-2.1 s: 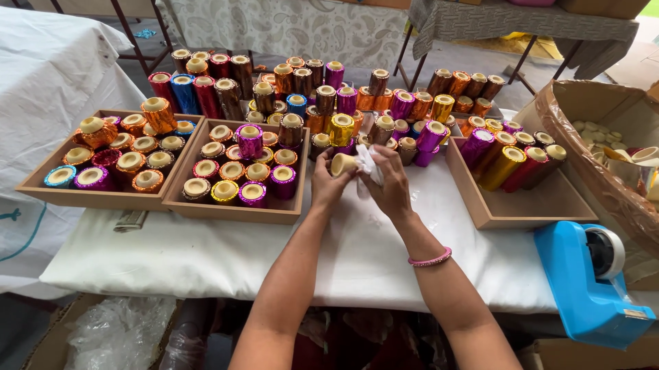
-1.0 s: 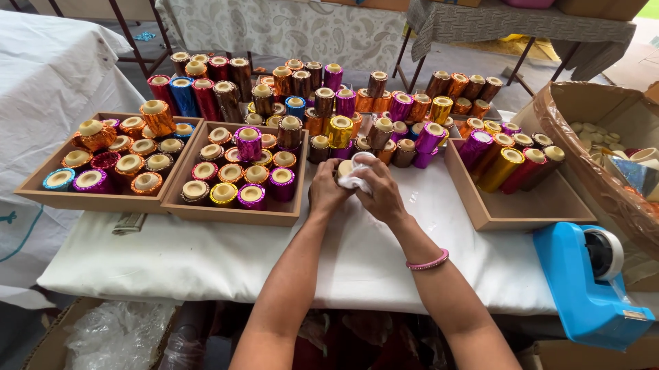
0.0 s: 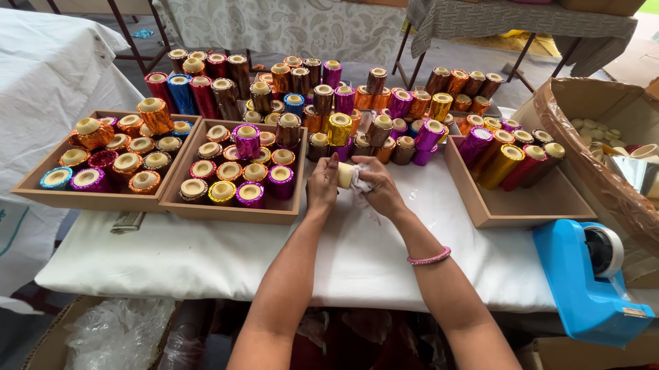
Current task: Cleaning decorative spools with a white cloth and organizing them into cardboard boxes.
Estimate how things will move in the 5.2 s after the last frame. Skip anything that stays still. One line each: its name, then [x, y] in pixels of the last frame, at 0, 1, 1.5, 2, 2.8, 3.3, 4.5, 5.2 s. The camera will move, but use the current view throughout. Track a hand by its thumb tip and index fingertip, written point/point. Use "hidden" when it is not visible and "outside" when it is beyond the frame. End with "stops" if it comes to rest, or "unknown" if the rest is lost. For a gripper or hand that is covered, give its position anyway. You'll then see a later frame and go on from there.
white cleaning cloth: [361, 185] [358, 194] [348, 188] [356, 182] [361, 183] stops
left hand: [335, 156]/[336, 168] [333, 156]/[331, 160] [322, 155]/[332, 168] [346, 165]/[336, 161] [352, 167]/[341, 160] [355, 172]/[343, 161] [357, 170]/[348, 160] [359, 173]/[350, 159]
right hand: [356, 189]/[348, 175] [351, 179]/[352, 173] [342, 197]/[342, 178] [358, 166]/[355, 162] [360, 166]/[357, 160] [360, 167]/[361, 165] [367, 163]/[359, 169] [365, 163]/[358, 168]

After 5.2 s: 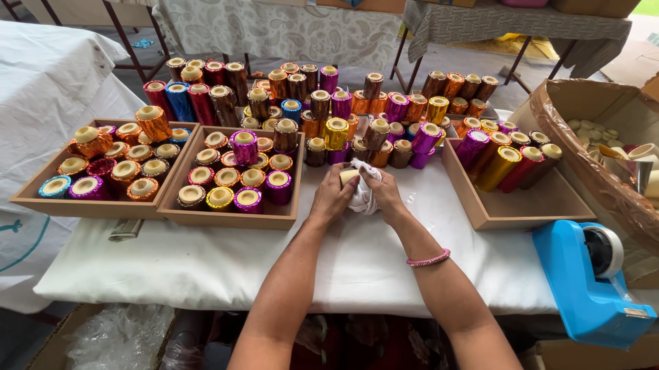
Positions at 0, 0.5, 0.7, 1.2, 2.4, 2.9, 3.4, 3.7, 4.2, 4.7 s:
bare cream cylindrical spool: [349, 177] [348, 178] [348, 178] [354, 175] [349, 176] [350, 176] [351, 174] [337, 176] [340, 174] [336, 181]
white cleaning cloth: [362, 190] [363, 191] [362, 190] [367, 188] [362, 179] [362, 181] [363, 179] [353, 178] [355, 180] [343, 190]
left hand: [357, 177]/[348, 164] [356, 177]/[347, 167] [357, 177]/[347, 167] [358, 182]/[351, 160] [345, 168]/[346, 166] [344, 163]/[345, 172] [346, 164]/[343, 166] [324, 160]/[335, 172] [331, 160]/[336, 165] [333, 165]/[343, 174]
right hand: [363, 168]/[356, 173] [362, 170]/[356, 173] [363, 170]/[356, 174] [369, 165]/[361, 169] [359, 168]/[359, 163] [359, 170]/[361, 163] [360, 166]/[359, 164] [343, 188]/[348, 168] [345, 186]/[348, 166] [348, 194]/[342, 178]

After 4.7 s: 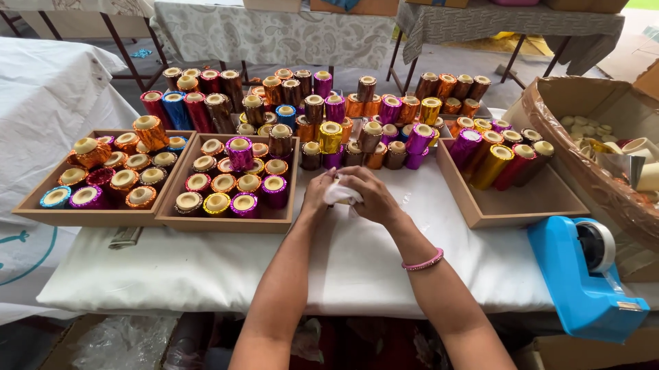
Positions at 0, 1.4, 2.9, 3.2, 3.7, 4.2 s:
bare cream cylindrical spool: [336, 185] [340, 188] [331, 175] [340, 181] [345, 182] [342, 171]
white cleaning cloth: [342, 193] [349, 183] [346, 192] [356, 180] [358, 197] [359, 188]
left hand: [332, 169]/[342, 178] [329, 167]/[337, 172] [316, 163]/[319, 164] [326, 163]/[329, 179] [334, 168]/[334, 170] [340, 169]/[334, 154]
right hand: [347, 197]/[341, 182] [354, 187]/[352, 172] [342, 195]/[339, 169] [352, 186]/[350, 180] [355, 180]/[357, 167] [355, 182]/[354, 162]

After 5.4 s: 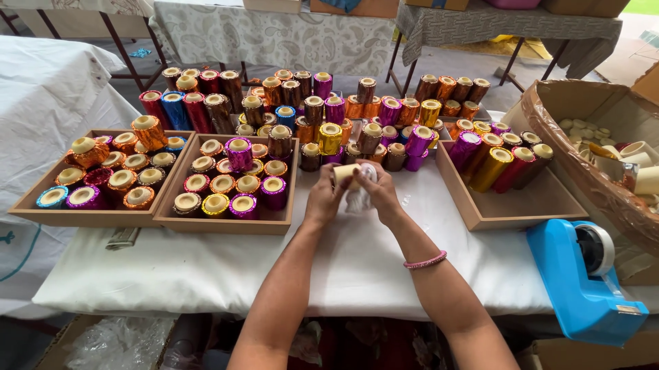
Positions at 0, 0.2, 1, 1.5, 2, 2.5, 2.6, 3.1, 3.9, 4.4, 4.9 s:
bare cream cylindrical spool: [346, 175] [343, 177] [337, 176] [342, 175] [340, 181] [348, 187] [354, 182] [340, 183] [333, 185] [347, 181] [347, 194]
white cleaning cloth: [361, 190] [356, 189] [352, 192] [357, 191] [356, 196] [364, 200] [370, 198] [354, 192] [346, 189] [363, 200] [364, 193]
left hand: [349, 175]/[337, 166] [331, 165]/[333, 174] [337, 167]/[331, 168] [350, 178]/[336, 159] [338, 168]/[336, 173] [351, 180]/[341, 167] [362, 192]/[350, 165] [326, 168]/[337, 179] [318, 164]/[332, 181] [352, 184]/[333, 176] [358, 201]/[352, 171]
right hand: [357, 171]/[356, 163] [342, 193]/[344, 173] [344, 180]/[345, 168] [356, 173]/[348, 168] [347, 182]/[345, 170] [358, 173]/[349, 175] [367, 167]/[359, 173] [336, 195]/[345, 176] [331, 207]/[341, 190] [360, 169]/[352, 182] [348, 189]/[355, 184]

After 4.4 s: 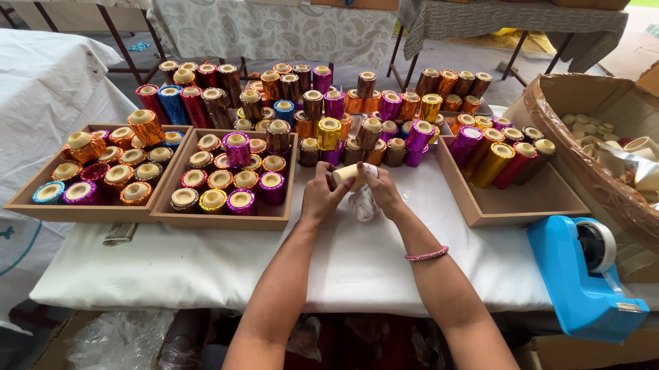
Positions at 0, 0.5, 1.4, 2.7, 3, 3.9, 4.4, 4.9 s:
bare cream cylindrical spool: [347, 176] [347, 189] [352, 174] [357, 191] hidden hidden [354, 190] [353, 190]
white cleaning cloth: [364, 195] [364, 188] [368, 181] [369, 181] [341, 180] [345, 183] [360, 181] [352, 179]
left hand: [353, 179]/[333, 171] [358, 197]/[352, 166] [362, 184]/[340, 164] [360, 206]/[357, 178] [350, 199]/[343, 181] [354, 201]/[346, 181] [357, 203]/[351, 179] [351, 201]/[349, 179]
right hand: [360, 164]/[352, 177] [348, 185]/[355, 179] [369, 159]/[357, 161] [360, 166]/[362, 164] [340, 190]/[335, 168] [341, 180]/[342, 173] [365, 167]/[365, 165] [357, 171]/[355, 162]

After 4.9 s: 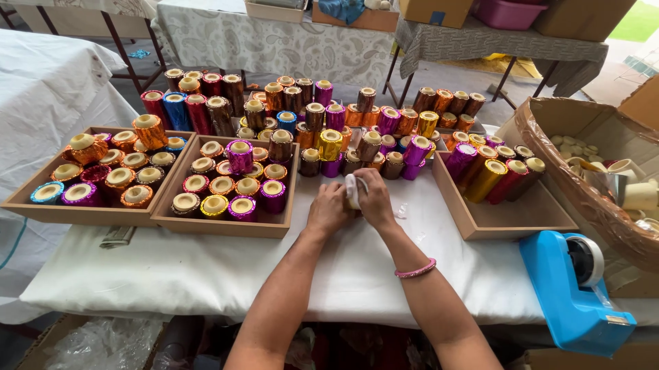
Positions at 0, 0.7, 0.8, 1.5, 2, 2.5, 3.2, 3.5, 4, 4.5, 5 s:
bare cream cylindrical spool: [352, 200] [353, 200] [353, 200] [356, 205] [358, 204] [360, 202] [360, 199] [343, 191] [342, 194] [345, 186] [336, 184]
white cleaning cloth: [352, 189] [353, 203] [363, 207] [359, 196] [348, 206] [371, 203] [375, 205] [365, 193] [344, 188] [359, 219] [354, 220]
left hand: [350, 212]/[349, 190] [351, 210]/[349, 187] [352, 215]/[353, 188] [356, 219]/[358, 193] [351, 211]/[352, 188] [358, 216]/[359, 189] [363, 213]/[357, 186] [355, 181]/[339, 179] [334, 172]/[343, 189] [343, 182]/[338, 171] [324, 172]/[332, 173]
right hand: [358, 182]/[356, 173] [348, 182]/[346, 177] [358, 178]/[356, 178] [360, 175]/[363, 179] [346, 192]/[350, 193] [369, 173]/[375, 180] [372, 175]/[377, 170] [370, 172]/[375, 171] [345, 191]/[346, 177] [354, 188]/[353, 184] [347, 202]/[343, 196]

